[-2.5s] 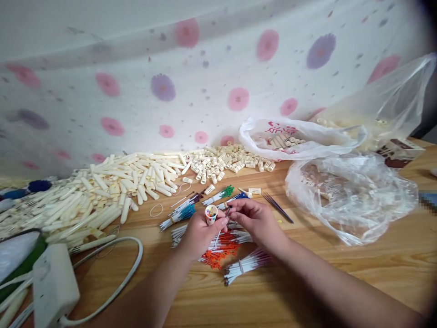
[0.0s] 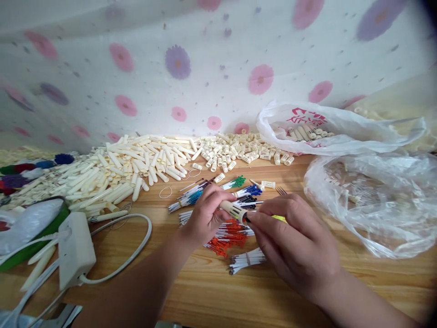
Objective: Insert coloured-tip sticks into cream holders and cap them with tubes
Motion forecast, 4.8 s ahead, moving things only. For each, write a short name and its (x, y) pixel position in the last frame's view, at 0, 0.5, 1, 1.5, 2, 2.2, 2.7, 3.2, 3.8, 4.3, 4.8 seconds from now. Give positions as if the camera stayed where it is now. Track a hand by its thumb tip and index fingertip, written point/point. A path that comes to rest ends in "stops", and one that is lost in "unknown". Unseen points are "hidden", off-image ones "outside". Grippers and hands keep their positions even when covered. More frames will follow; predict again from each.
cream pen barrel with slotted holder: (234, 211) (235, 208) (229, 202) (224, 200) (236, 215) (237, 216) (224, 201) (216, 205) (219, 205) (223, 210) (226, 203)
blue-tip stick: hidden hidden hidden hidden hidden hidden (237, 209) (236, 199) (305, 240) (238, 222) (236, 208)
left hand: (229, 219)/(237, 201) (233, 214)/(231, 198) (233, 201)/(223, 206) (230, 199)/(233, 199) (229, 206)/(241, 203) (229, 206)/(242, 204) (233, 205)/(237, 206) (235, 207)/(232, 213) (230, 200)/(229, 201) (234, 205)/(232, 204) (220, 211)/(228, 191)
right hand: (259, 224)/(250, 221) (253, 220)/(245, 221) (271, 193)/(268, 195) (254, 191)/(251, 191) (250, 189)/(251, 192) (252, 190)/(251, 191) (253, 196)/(249, 202) (244, 203)/(240, 196) (299, 254)/(291, 241) (252, 236)/(236, 240) (245, 213)/(238, 213)

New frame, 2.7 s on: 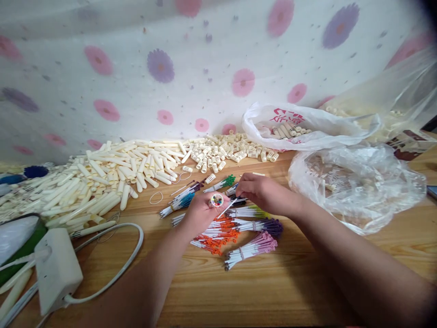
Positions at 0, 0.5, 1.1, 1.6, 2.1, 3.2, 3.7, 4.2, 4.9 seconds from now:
cream pen barrel with slotted holder: (216, 200) (208, 205) (211, 205) (215, 209) (216, 202) (210, 182) (199, 186) (188, 190) (218, 203)
blue-tip stick: (228, 207) (227, 197) (282, 225) (226, 216) (226, 205) hidden hidden hidden hidden
left hand: (225, 204)/(228, 204) (226, 205)/(224, 211) (221, 199)/(220, 200) (225, 203)/(223, 202) (211, 210)/(218, 190) (201, 188)/(204, 184) unknown
right hand: (242, 193)/(239, 199) (234, 200)/(230, 194) (279, 237)/(271, 226) (240, 228)/(225, 233) (235, 209)/(228, 209) unknown

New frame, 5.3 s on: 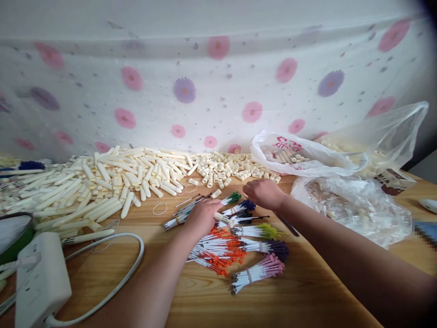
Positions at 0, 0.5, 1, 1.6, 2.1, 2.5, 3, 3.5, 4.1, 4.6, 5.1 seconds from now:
cream pen barrel with slotted holder: (225, 220) (226, 220) (226, 219) (222, 216) (218, 222) (225, 224) (233, 226) (237, 228) (239, 219) (241, 221) (236, 216)
green-tip stick: hidden hidden (248, 196) (244, 217) (248, 230) (257, 234) (273, 241) (268, 238) (254, 222) (253, 224) hidden
left hand: (213, 214)/(226, 207) (213, 216)/(226, 207) (215, 214)/(227, 207) (241, 224)/(240, 233) (246, 233)/(245, 241) (236, 219)/(235, 219) (243, 225)/(242, 218) (243, 227)/(242, 212) (236, 224)/(235, 210) (239, 227)/(237, 213) (235, 221)/(231, 208)
right hand: (246, 194)/(247, 196) (235, 198)/(236, 200) (259, 195)/(260, 198) (253, 224)/(247, 217) (257, 233)/(252, 233) unknown

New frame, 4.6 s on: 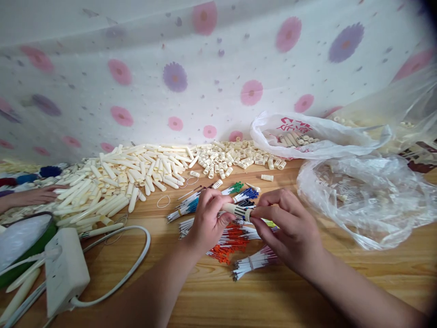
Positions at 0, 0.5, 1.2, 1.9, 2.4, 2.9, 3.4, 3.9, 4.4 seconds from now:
cream pen barrel with slotted holder: (238, 211) (232, 206) (220, 203) (223, 208) (223, 214) (219, 218) (228, 218) (230, 220) (229, 214)
small cream plunger cap: hidden hidden hidden hidden (250, 181) (241, 208) (248, 224) (237, 225) (239, 211)
left hand: (234, 217)/(234, 203) (230, 212)/(228, 199) (233, 204)/(225, 213) (234, 207)/(227, 216) (234, 210)/(227, 216) (236, 213)/(235, 217) (231, 215)/(236, 218) (232, 218)/(232, 223) (234, 215)/(231, 224)
right hand: (257, 217)/(253, 219) (251, 217)/(244, 215) (294, 188)/(285, 189) (265, 188)/(255, 187) (262, 185)/(254, 183) (243, 202)/(245, 207) (263, 240)/(259, 236) (238, 233)/(237, 230) (241, 209)/(249, 222)

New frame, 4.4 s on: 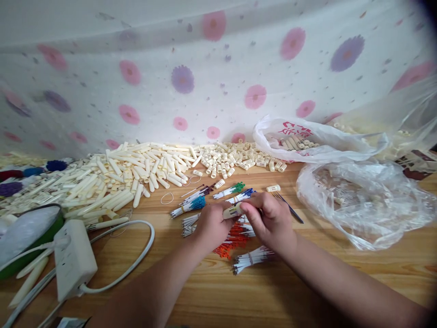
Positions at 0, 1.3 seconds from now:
cream pen barrel with slotted holder: (232, 211) (238, 201)
small cream plunger cap: (242, 208) (245, 193)
right hand: (245, 206)/(252, 218) (249, 191)/(249, 193)

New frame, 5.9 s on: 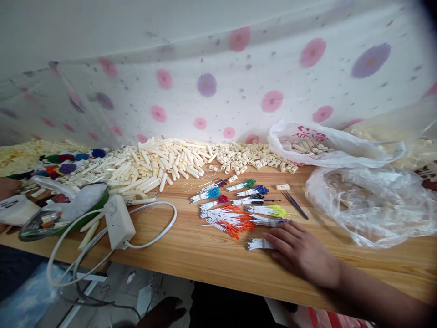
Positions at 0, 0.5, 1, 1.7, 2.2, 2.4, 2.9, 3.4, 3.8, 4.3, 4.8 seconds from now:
cream tube: hidden hidden (196, 172) (250, 188) (254, 199) (255, 203) (271, 220) (270, 221) (271, 221) (271, 222) hidden
cream slotted holder: hidden hidden hidden (278, 182) (272, 197) (272, 199) (289, 219) (288, 221) (286, 220) (288, 222) hidden
right hand: (275, 249)/(265, 237) (258, 215)/(250, 213) (236, 179)/(232, 181) (279, 187)/(276, 179) (276, 201)/(273, 198) (275, 202)/(273, 201) (289, 187)/(272, 190) (291, 187)/(277, 196) (288, 189)/(277, 197) (292, 189)/(279, 197) (269, 203)/(261, 195)

